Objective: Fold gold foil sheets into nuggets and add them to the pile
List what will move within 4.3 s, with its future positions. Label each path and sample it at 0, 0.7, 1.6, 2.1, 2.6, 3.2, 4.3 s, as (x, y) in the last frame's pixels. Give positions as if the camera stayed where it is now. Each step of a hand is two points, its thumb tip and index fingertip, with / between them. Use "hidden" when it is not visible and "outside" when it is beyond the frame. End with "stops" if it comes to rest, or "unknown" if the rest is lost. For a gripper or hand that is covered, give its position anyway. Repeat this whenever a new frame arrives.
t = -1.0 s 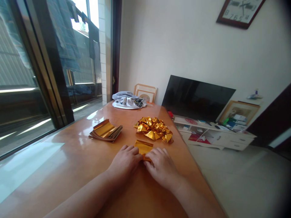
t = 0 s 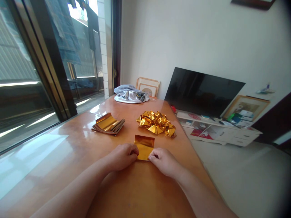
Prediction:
left hand: (134, 156)/(137, 157) (132, 157)/(135, 156) (138, 161)/(140, 164) (140, 165)/(144, 166) (142, 165)/(144, 165) (141, 165)/(143, 165) (128, 159)/(128, 167)
right hand: (151, 157)/(153, 162) (151, 160)/(153, 162) (151, 160)/(153, 162) (149, 161)/(154, 162) (156, 158)/(157, 160) (152, 172)/(151, 159) (154, 179)/(152, 167)

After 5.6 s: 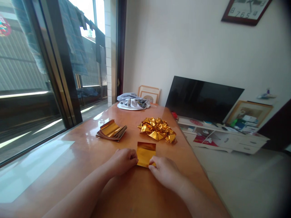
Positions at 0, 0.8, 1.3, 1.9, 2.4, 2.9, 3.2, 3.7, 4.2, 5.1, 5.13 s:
gold foil sheet with white back: (146, 155) (148, 148) (149, 150) (144, 154) stops
left hand: (136, 161)/(134, 164) (145, 154)/(142, 153) (142, 157)/(143, 159) (144, 165)/(142, 167) (134, 167)/(137, 166) (135, 161)/(133, 164) (137, 159)/(131, 163) (136, 161)/(130, 163) (135, 161)/(130, 163) (133, 162)/(134, 162) (133, 162)/(136, 161)
right hand: (152, 166)/(151, 165) (146, 161)/(147, 161) (155, 151)/(152, 146) (150, 167)/(150, 161) (153, 167)/(152, 169) (153, 164)/(154, 168) (153, 161)/(155, 166) stops

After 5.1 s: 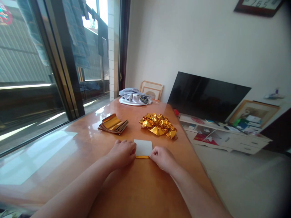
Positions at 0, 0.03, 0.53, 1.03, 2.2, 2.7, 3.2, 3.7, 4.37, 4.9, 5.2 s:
left hand: (133, 154)/(134, 155) (133, 154)/(136, 154) (141, 161)/(142, 163) (143, 164)/(144, 164) (148, 164)/(151, 157) (153, 168)/(148, 161) (147, 171)/(144, 160) (142, 173)/(138, 161) (135, 158)/(135, 156) (150, 173)/(153, 159) (146, 173)/(147, 159)
right hand: (151, 156)/(153, 158) (151, 156)/(153, 158) (152, 155)/(154, 158) (153, 155)/(155, 158) (158, 175)/(151, 157) unknown

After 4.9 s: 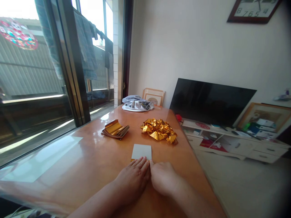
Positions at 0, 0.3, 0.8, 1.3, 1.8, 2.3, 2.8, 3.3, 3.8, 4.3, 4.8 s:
gold foil sheet with white back: (141, 153) (142, 153) (142, 153) (142, 153) (142, 153) (142, 153) (145, 154) (145, 151) (141, 153) (142, 167) (145, 173)
left hand: (148, 177)/(151, 163) (144, 177)/(145, 163) (145, 176)/(146, 163) (145, 178)/(146, 163) (145, 177)/(146, 163) (143, 175)/(146, 162) (135, 163)/(139, 152) (135, 158)/(135, 157) (139, 156)/(137, 151) (138, 155)/(139, 152) (135, 154)/(135, 150)

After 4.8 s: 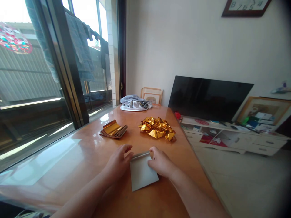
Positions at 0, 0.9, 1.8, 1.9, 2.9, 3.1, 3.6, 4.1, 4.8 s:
gold foil sheet with white back: (143, 171) (143, 173) (141, 169) (141, 167) (142, 163) (141, 163) (142, 163) (143, 166) (136, 166)
left hand: (133, 153)/(133, 149) (138, 167)/(141, 167) (143, 188)/(140, 170) (144, 189)/(139, 172) (132, 168)/(139, 150) (133, 169)/(140, 157) (134, 167)/(138, 169) (132, 167)/(137, 171) (131, 169)/(139, 157)
right hand: (150, 163)/(149, 152) (156, 164)/(153, 163) (154, 180)/(153, 175) (154, 178)/(153, 174) (150, 163)/(155, 166) (150, 163)/(155, 166) (147, 157)/(147, 152) (149, 161)/(149, 162) (139, 176)/(137, 169)

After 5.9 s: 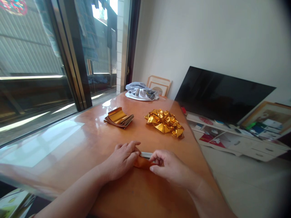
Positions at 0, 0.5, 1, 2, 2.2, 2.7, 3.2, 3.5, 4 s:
gold foil sheet with white back: (144, 161) (145, 164) (147, 163) (148, 161) stops
left hand: (137, 152)/(142, 148) (134, 165)/(142, 152) (137, 160)/(140, 168) (141, 169)/(141, 166) (141, 165)/(143, 164) (145, 169)/(136, 169) (145, 160)/(147, 151) (150, 166)/(152, 166) (155, 176)/(157, 168)

